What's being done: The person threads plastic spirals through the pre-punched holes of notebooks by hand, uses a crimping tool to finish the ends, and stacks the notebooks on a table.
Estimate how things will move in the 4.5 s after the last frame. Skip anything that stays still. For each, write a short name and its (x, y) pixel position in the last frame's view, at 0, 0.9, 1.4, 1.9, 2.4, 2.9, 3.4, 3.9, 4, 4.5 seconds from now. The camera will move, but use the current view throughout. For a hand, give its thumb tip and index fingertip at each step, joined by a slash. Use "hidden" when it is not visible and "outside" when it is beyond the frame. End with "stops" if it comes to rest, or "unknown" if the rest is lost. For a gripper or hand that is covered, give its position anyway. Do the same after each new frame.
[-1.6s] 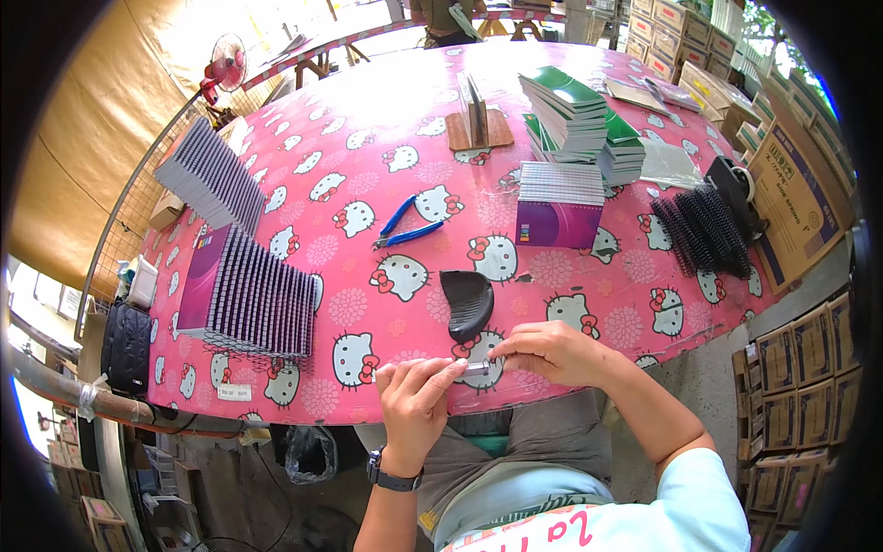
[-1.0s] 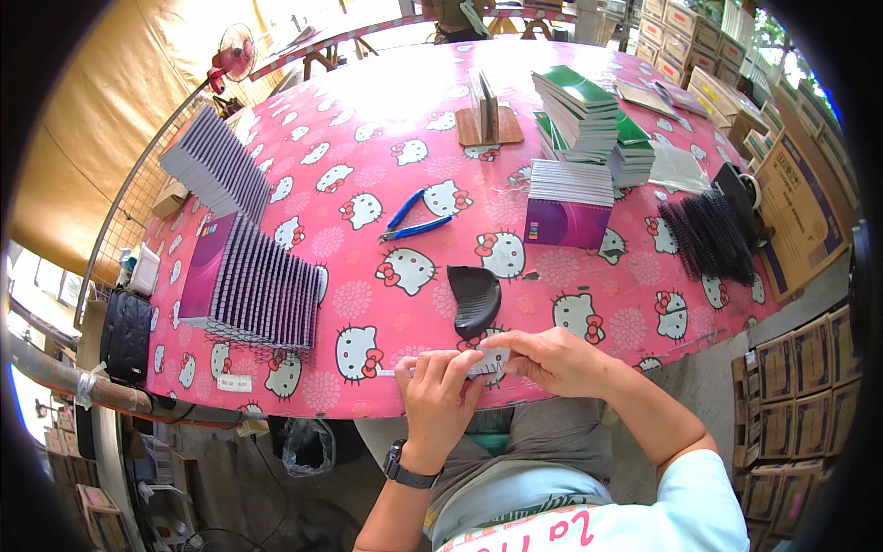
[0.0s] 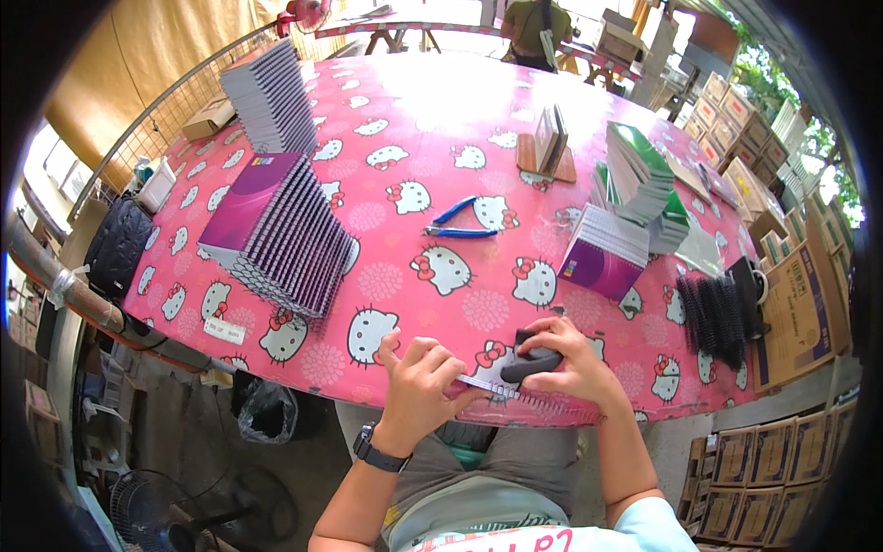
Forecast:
black rubber pad: (530, 359) (492, 340) (499, 333) stops
purple notebook: (462, 378) (474, 374) (466, 363) (447, 379) (412, 358) (269, 191) (254, 194) stops
purple notebook: (600, 270) (600, 270) (600, 270) (600, 270) (600, 270) (585, 267) (566, 272) (472, 378) (484, 378) (453, 373)
black plastic spiral: (535, 402) (500, 379) (467, 362) (461, 383) (394, 356) (230, 190) hidden hidden hidden hidden
left hand: (481, 393)/(461, 374) (463, 378)/(442, 360) (466, 372)/(450, 352) (445, 387)/(432, 375) (392, 350)/(373, 331) (229, 209)/(220, 199) (323, 289)/(271, 231) (487, 392)/(514, 373) (491, 392)/(517, 378) (465, 387)/(492, 372)
right hand: (534, 405)/(523, 366) (496, 383)/(488, 347) (457, 382)/(457, 345) (433, 398)/(441, 371) (395, 367)/(395, 324) (594, 260)/(598, 234) (586, 298)/(593, 283) (615, 316)/(617, 304) (672, 298)/(679, 292) (701, 290)/(700, 290)

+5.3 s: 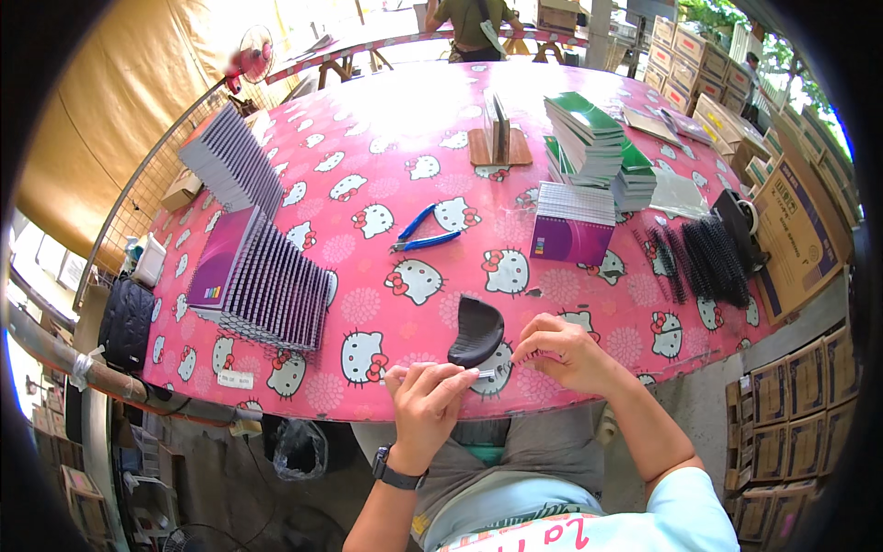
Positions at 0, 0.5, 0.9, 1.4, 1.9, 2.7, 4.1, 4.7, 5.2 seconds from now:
black rubber pad: (476, 330) (476, 330) (476, 330) (476, 330) (520, 359) (493, 344) (461, 344) stops
purple notebook: (441, 374) (438, 377) (435, 377) (442, 380) (444, 381) (462, 388) (439, 380) (425, 376) (327, 330)
black plastic spiral: (535, 357) (533, 359) (525, 363) (525, 380) (532, 394) (505, 388) (455, 374) (441, 368) (311, 315)
left hand: (464, 384)/(475, 373) (468, 380)/(470, 372) (465, 382)/(466, 375) (490, 394)/(486, 373) (470, 398)/(462, 382) (461, 393)/(432, 377) (456, 387)/(440, 373) (439, 383)/(422, 370) (348, 344)/(281, 305)
right hand: (533, 365)/(517, 355) (531, 369)/(509, 361) (523, 367)/(505, 360) (510, 378)/(488, 344) (528, 381)/(500, 365) (505, 367)/(490, 352) (459, 383)/(450, 359) (433, 385)/(427, 356) (335, 307)/(330, 289)

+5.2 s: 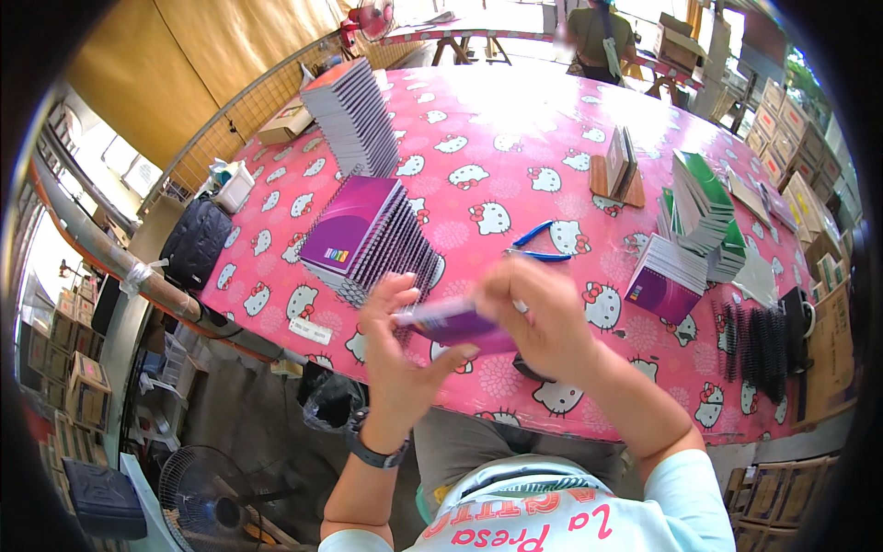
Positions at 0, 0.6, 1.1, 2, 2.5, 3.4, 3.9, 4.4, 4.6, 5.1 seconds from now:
black rubber pad: (528, 368) (528, 368) (528, 368) (528, 368) (528, 368) (544, 355) (579, 376) (565, 368) (549, 373) (545, 345)
purple notebook: (455, 327) (343, 222) stops
purple notebook: (662, 295) (662, 295) (653, 286) (526, 383) (526, 386) (506, 376) (520, 383) (524, 383) (514, 385) (535, 384)
black plastic spiral: hidden hidden hidden (633, 352) (603, 393) (576, 415) (588, 407) (567, 406) (518, 379) (540, 382)
left hand: (466, 342)/(409, 289) (243, 248)/(239, 245) (542, 367)/(540, 348) (537, 396)/(546, 377) (532, 400)/(551, 383) (557, 420)/(555, 394) (554, 404)/(542, 389) (547, 393)/(524, 343) (509, 384)/(498, 350) (505, 379)/(508, 359)
right hand: (476, 311)/(477, 294) (441, 203)/(447, 179) (652, 311)/(653, 303) (636, 360)/(635, 342) (595, 399)/(586, 388) (553, 381)/(556, 347) (600, 389)/(587, 377) (582, 383)/(573, 367) (583, 393)/(562, 373) (555, 373)/(549, 345)

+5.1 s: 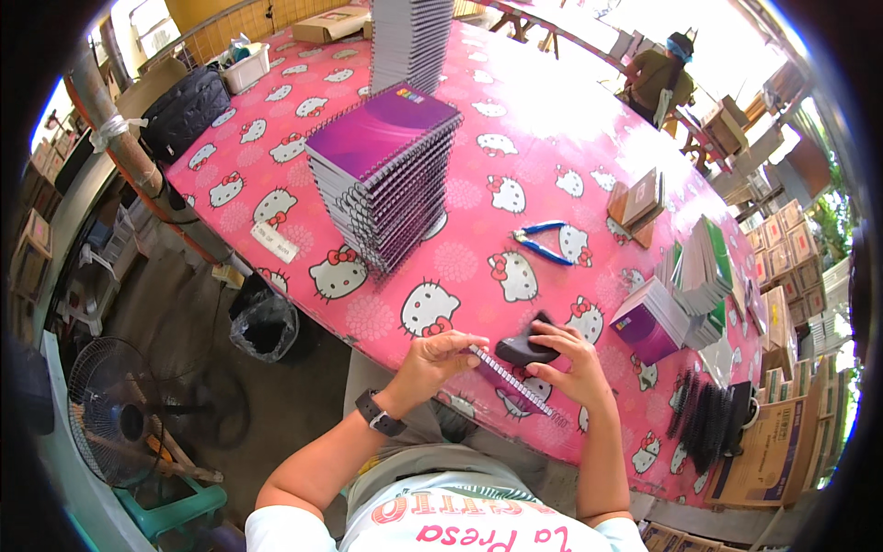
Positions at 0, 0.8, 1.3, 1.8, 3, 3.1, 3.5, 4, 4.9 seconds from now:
black rubber pad: (528, 344) (536, 353) stops
purple notebook: (505, 379) (501, 385) (497, 381) (498, 375) (410, 125) (389, 119) (380, 122) stops
purple notebook: (643, 334) (643, 334) (643, 334) (643, 334) (643, 334) (643, 334) (645, 337) (504, 390) (495, 379)
black plastic spiral: (510, 379) (523, 380) (517, 380) (509, 366) (401, 67) (366, 79) hidden hidden hidden
left hand: (476, 364)/(486, 345) (504, 385)/(506, 369) (505, 389)/(504, 376) (502, 373)/(499, 362) (359, 122)/(355, 99) (332, 111)/(325, 96) (378, 149)/(365, 105) (492, 395)/(533, 380) (516, 392)/(529, 385)
right hand: (530, 376)/(531, 345) (492, 400)/(516, 340) (495, 390)/(521, 371) (497, 377)/(516, 359) (645, 319)/(669, 289) (663, 328)/(679, 307) (666, 342)/(672, 335) (581, 393)/(585, 378) (619, 395)/(624, 371)

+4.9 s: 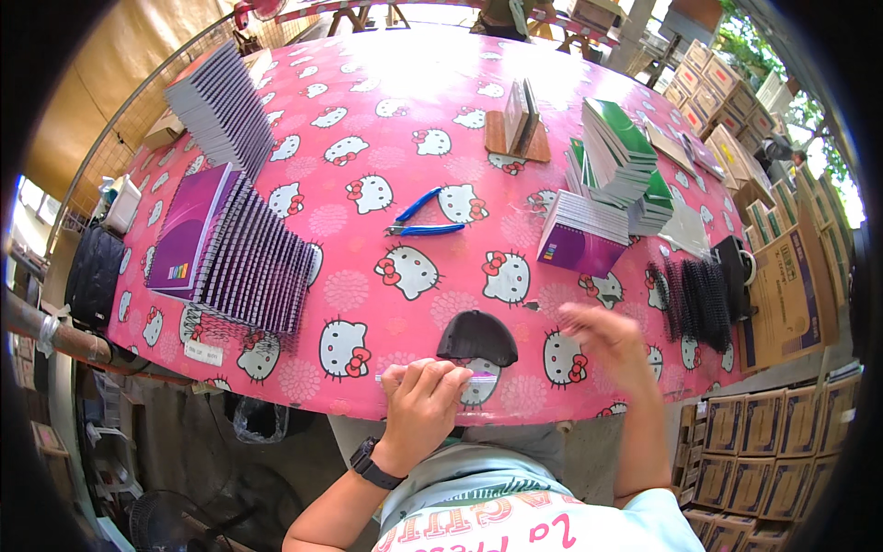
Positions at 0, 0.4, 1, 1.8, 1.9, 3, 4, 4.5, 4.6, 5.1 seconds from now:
black rubber pad: (477, 338) (477, 338) (479, 337) (495, 295) (494, 293) (508, 326) (478, 361) (477, 361) (472, 353) (447, 330)
purple notebook: (437, 378) (440, 378) (419, 386) (407, 380) (404, 378) (399, 379) (385, 366) (395, 362) (405, 362) (419, 363)
black plastic spiral: (579, 333) (530, 378) (533, 397) (532, 396) (529, 393) (528, 396) (499, 395) (497, 387) (495, 382) (488, 374)
left hand: (462, 383)/(468, 373) (465, 383)/(469, 374) (509, 394)/(505, 376) (496, 377)/(486, 369) (489, 374)/(479, 367) (499, 386)/(492, 374) (433, 375)/(403, 322) (420, 363)/(387, 319) (424, 367)/(404, 340) (432, 363)/(412, 344)
right hand: (578, 333)/(571, 307) (514, 383)/(499, 370) (502, 344)/(484, 323) (495, 321)/(506, 277) (492, 317)/(502, 276) (508, 359)/(515, 308) (497, 377)/(477, 343) (504, 369)/(476, 347) (490, 367)/(479, 337) (474, 366)/(465, 333)

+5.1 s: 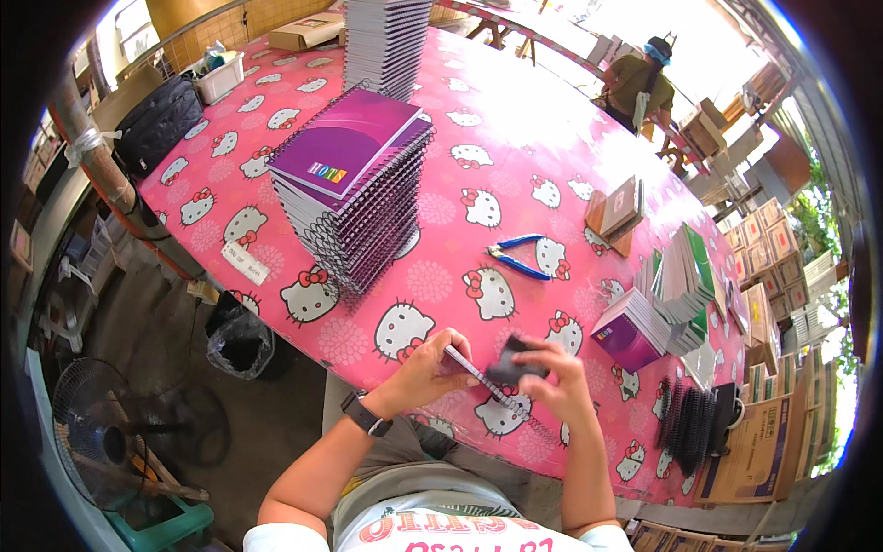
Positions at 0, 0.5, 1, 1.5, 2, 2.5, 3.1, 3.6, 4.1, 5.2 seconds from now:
black rubber pad: (515, 362) (514, 352) (535, 347) stops
purple notebook: (481, 379) (485, 382) (495, 402) (498, 401) (493, 408) (484, 411) (455, 284) (349, 142) (359, 132) (359, 132)
purple notebook: (625, 341) (625, 341) (625, 341) (625, 341) (625, 341) (625, 341) (625, 341) (625, 341) (625, 342) (455, 381)
black plastic spiral: (521, 413) (491, 377) (512, 387) (521, 401) (516, 397) (500, 404) (523, 312) (376, 168) (396, 153) (396, 153)
left hand: (476, 383)/(466, 359) (473, 380)/(465, 357) (496, 386)/(493, 372) (495, 400)/(494, 384) (491, 393)/(485, 379) (489, 406)/(486, 389) (391, 343)/(362, 236) (277, 125)/(304, 124) (122, 258)/(124, 208) (463, 396)/(495, 387)
right hand: (521, 401)/(521, 370) (511, 382)/(524, 351) (483, 423)/(500, 369) (481, 415)/(506, 361) (497, 395)/(510, 375) (484, 407)/(505, 389) (538, 217)/(534, 199) (415, 101)/(409, 110) (631, 328)/(639, 312) (582, 381)/(585, 374)

